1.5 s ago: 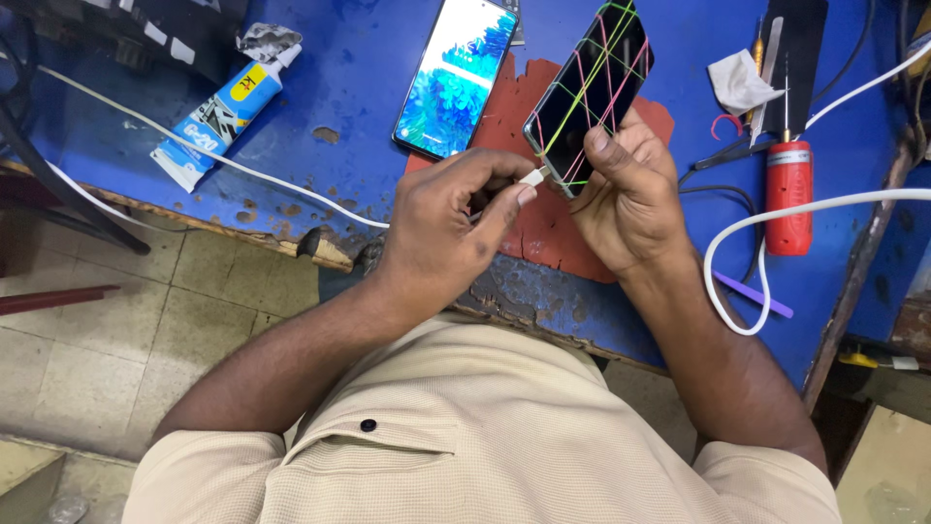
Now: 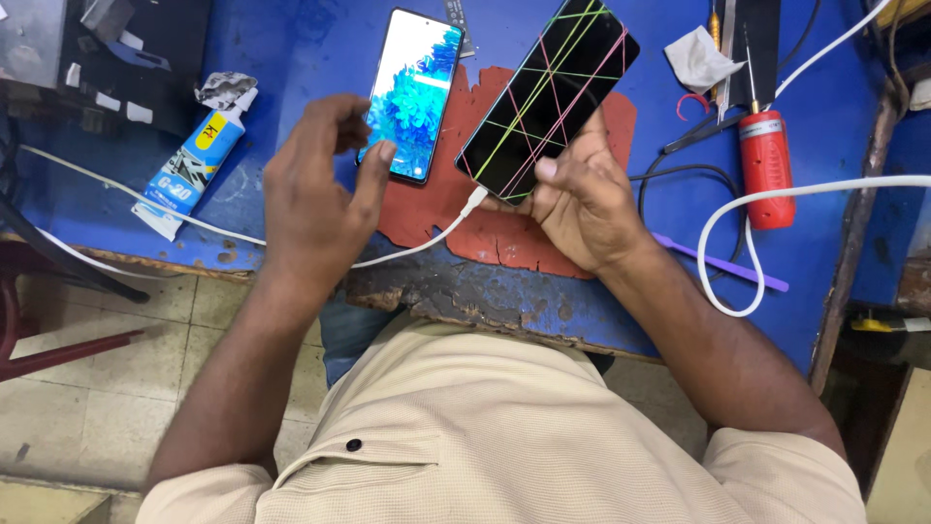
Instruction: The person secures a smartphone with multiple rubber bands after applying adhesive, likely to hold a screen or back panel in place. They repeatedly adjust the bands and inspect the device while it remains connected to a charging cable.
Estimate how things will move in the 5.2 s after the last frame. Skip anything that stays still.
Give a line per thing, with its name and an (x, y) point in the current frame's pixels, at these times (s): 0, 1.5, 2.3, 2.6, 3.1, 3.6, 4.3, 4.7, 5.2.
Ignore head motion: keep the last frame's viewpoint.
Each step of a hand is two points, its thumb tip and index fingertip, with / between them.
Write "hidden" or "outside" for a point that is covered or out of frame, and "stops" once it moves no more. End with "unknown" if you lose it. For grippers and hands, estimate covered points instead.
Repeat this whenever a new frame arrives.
smartphone wrapped in rubber bands: (547, 96) (552, 99) (509, 75) (504, 74) (502, 72) (495, 72) (500, 68) (506, 74) (486, 70)
black smartphone with blue wallpaper: (412, 96) hidden (324, 27) stops
right hand: (543, 170)/(553, 73) (529, 185)/(560, 68) (515, 161)/(511, 111) (516, 174)/(508, 122) (509, 190)/(503, 137) (502, 192)/(497, 139) (504, 185)/(501, 137) (521, 162)/(519, 103) (517, 139)/(536, 66)

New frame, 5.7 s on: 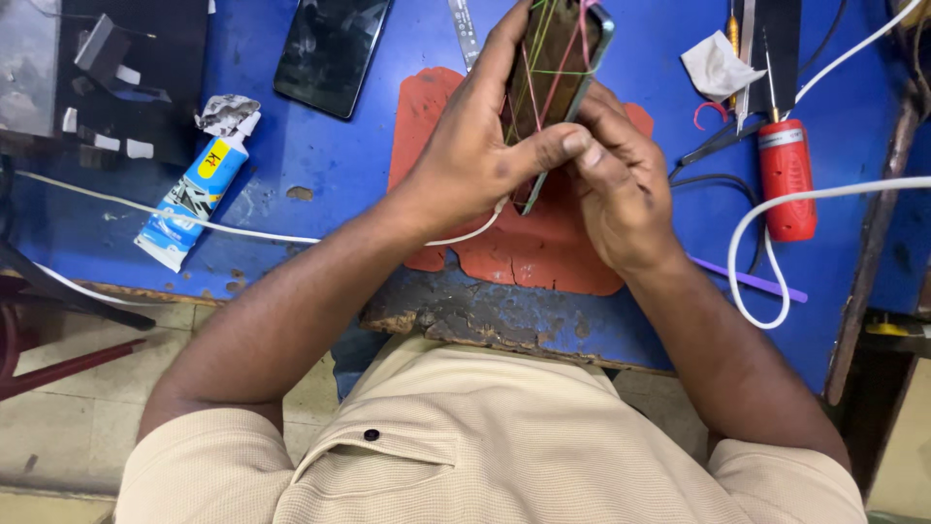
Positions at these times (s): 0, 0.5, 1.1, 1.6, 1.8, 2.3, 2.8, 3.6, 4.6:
smartphone wrapped in rubber bands: (553, 90) (592, 79) (590, 80) (591, 85) (592, 83) (591, 86) (590, 89) (579, 92) (581, 91)
left hand: (583, 137)/outside (597, 164)/outside (592, 155)/outside (592, 156)/(510, 7) (595, 155)/outside (592, 161)/(522, 4) (578, 157)/(514, 17) (587, 165)/(516, 6) (586, 162)/outside
right hand: (591, 145)/(558, 88) (623, 140)/(573, 118) (615, 129)/(589, 97) (616, 133)/(587, 98) (616, 131)/(585, 87) (616, 125)/(596, 92) (612, 121)/(585, 95) (634, 103)/(565, 72) (617, 128)/(573, 126)

